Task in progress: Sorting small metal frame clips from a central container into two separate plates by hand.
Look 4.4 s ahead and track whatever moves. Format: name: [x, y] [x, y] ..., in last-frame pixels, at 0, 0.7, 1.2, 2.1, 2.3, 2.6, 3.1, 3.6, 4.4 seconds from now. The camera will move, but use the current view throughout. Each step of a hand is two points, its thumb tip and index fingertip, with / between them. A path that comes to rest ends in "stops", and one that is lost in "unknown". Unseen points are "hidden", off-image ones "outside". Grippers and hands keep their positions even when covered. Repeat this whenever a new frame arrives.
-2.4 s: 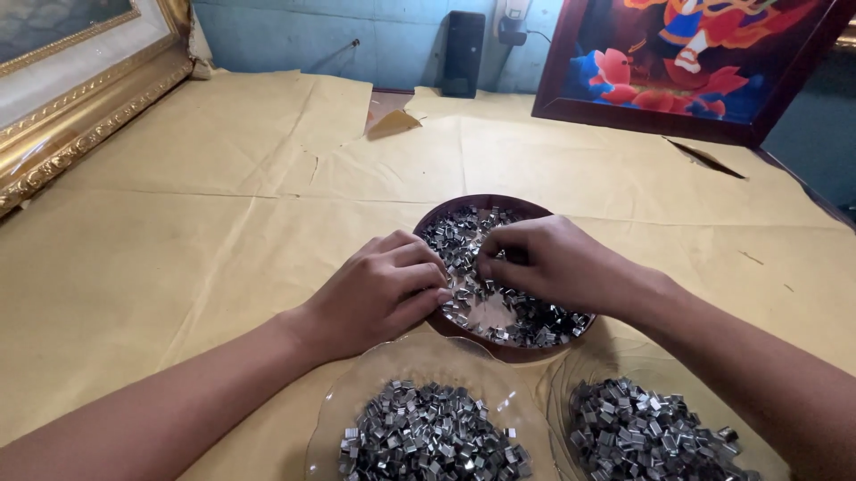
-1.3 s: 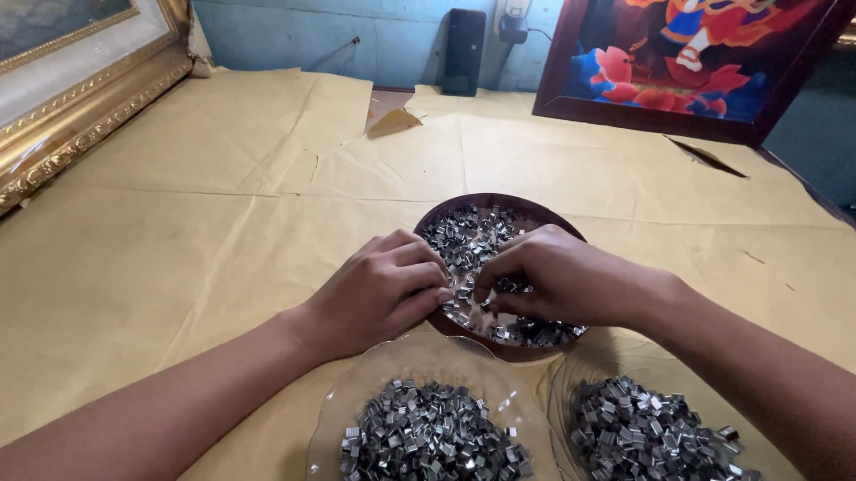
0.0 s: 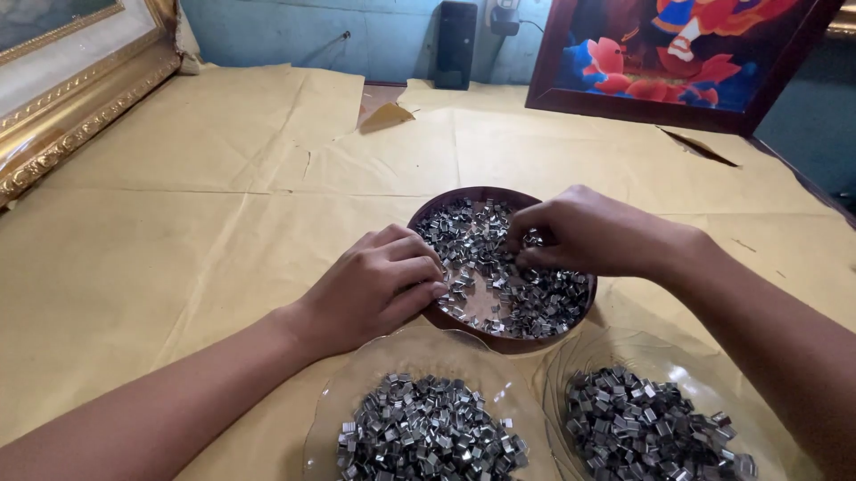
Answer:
left hand: [440, 286]/[432, 288] [447, 288]/[440, 289] [445, 295]/[476, 290] [442, 289]/[447, 289] stops
right hand: [520, 261]/[509, 254] [572, 278]/[599, 285] [515, 326]/[496, 302] [520, 281]/[525, 263] [487, 314]/[490, 309] [489, 301]/[504, 302] [504, 277]/[516, 274] [498, 290]/[493, 290] [499, 281]/[490, 289]

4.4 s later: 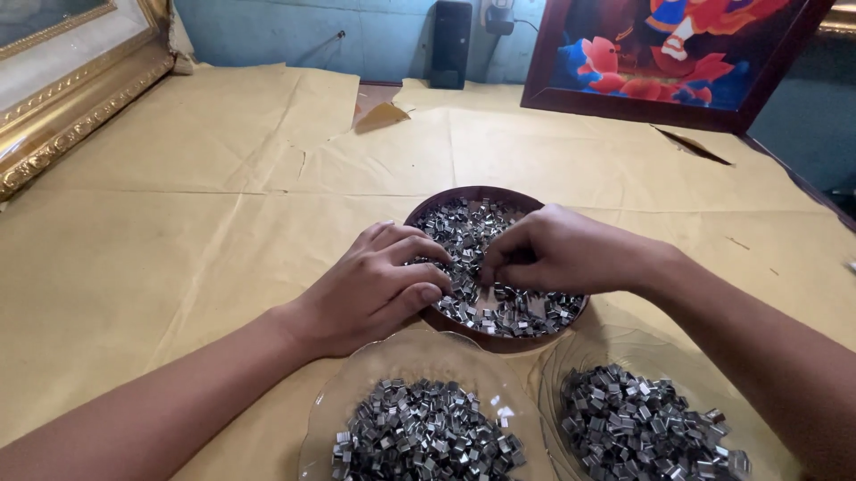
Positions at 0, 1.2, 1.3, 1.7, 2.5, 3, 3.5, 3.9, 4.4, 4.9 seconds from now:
left hand: [437, 287]/[442, 288] [438, 289]/[443, 288] [439, 289]/[445, 286] [439, 290]/[445, 287] [440, 290]/[446, 287] [440, 292]/[443, 289] [440, 291]/[443, 290] [444, 295]/[465, 261] [446, 297]/[451, 284] [444, 294]/[453, 274]
right hand: [494, 280]/[485, 288] [482, 286]/[493, 276] [483, 288]/[492, 282] [493, 292]/[499, 289] [502, 284]/[513, 282] [495, 251]/[502, 267] [492, 287]/[502, 282] [516, 241]/[499, 235] [509, 270]/[469, 271] [483, 272]/[474, 267]

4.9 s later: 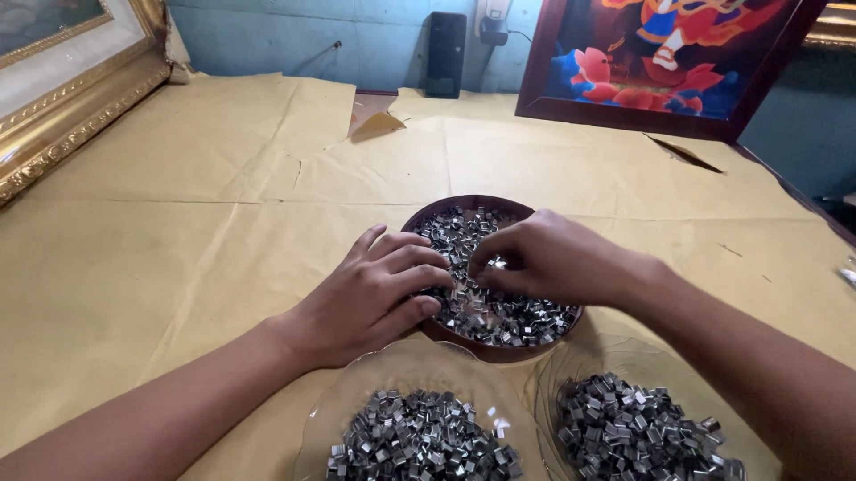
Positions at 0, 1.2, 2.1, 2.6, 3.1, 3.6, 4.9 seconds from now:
small bunch of metal clips: hidden [507, 271] [635, 351] hidden hidden hidden hidden
left hand: [438, 303]/[448, 284] [443, 304]/[446, 285] [444, 306]/[458, 293] [444, 307]/[458, 292] [437, 299]/[448, 238] [439, 305]/[436, 244] [412, 287]/[419, 236]
right hand: [478, 281]/[469, 277] [480, 292]/[494, 290] [642, 328]/[610, 393] [629, 390]/[613, 366] [470, 238]/[447, 225] [533, 308]/[479, 320] [536, 238]/[492, 253]

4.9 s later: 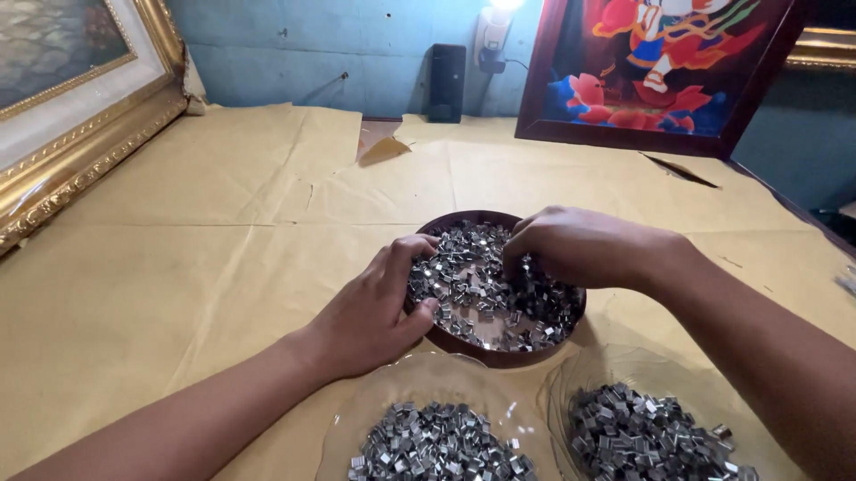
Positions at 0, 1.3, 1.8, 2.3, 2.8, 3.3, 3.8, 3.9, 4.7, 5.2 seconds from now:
right hand: [542, 257]/[500, 273] [514, 326]/[522, 315] [511, 285]/[505, 289] [508, 326]/[516, 317] [503, 331]/[513, 324] [499, 285]/[498, 300] [495, 237]/[513, 259] [486, 243]/[502, 278] [482, 297]/[486, 296] [488, 262]/[498, 277]

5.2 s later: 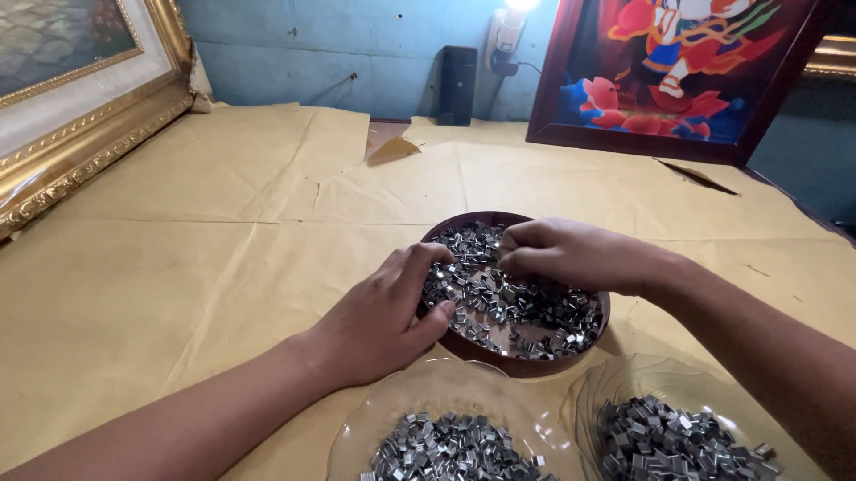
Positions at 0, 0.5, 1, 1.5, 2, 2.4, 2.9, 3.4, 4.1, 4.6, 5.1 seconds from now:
small bunch of metal clips: [513, 281] [506, 286] [515, 280] [513, 290] [520, 280] [587, 330] [709, 422] hidden hidden hidden hidden
left hand: [442, 307]/[449, 261] [443, 306]/[450, 260] [443, 307]/[450, 261] [444, 306]/[449, 262] [443, 306]/[450, 262] [452, 308]/[456, 260] [457, 318]/[458, 277] [458, 315]/[458, 276] [455, 313]/[460, 264] [581, 330]/[580, 273] [556, 325]/[562, 319]
right hand: [505, 263]/[514, 281] [485, 315]/[492, 307] [493, 296]/[492, 301] [495, 312]/[493, 308] [495, 310]/[506, 305] [535, 231]/[538, 240] [698, 380]/[658, 419] [808, 436]/outside [646, 325]/[610, 325] [630, 242]/[579, 247] [601, 252]/[567, 277]

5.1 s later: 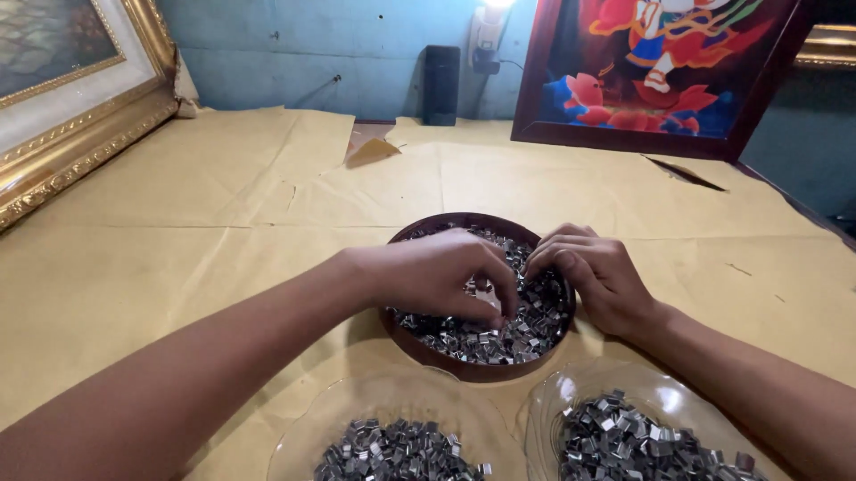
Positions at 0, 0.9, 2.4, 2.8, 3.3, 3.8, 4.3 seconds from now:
small metal frame clip: hidden hidden hidden hidden [495, 298] [454, 393] [493, 454]
left hand: [509, 325]/[518, 319] [502, 290]/[504, 282] [485, 292]/[491, 289] [494, 328]/[505, 322] [490, 302]/[496, 302] [440, 392]/[464, 392] [489, 455]/[502, 456]
right hand: [557, 251]/[529, 276] [544, 255]/[523, 275] [545, 254]/[521, 273] [541, 252]/[522, 272] [541, 254]/[516, 276] [531, 258]/[511, 277] [535, 254]/[528, 276]

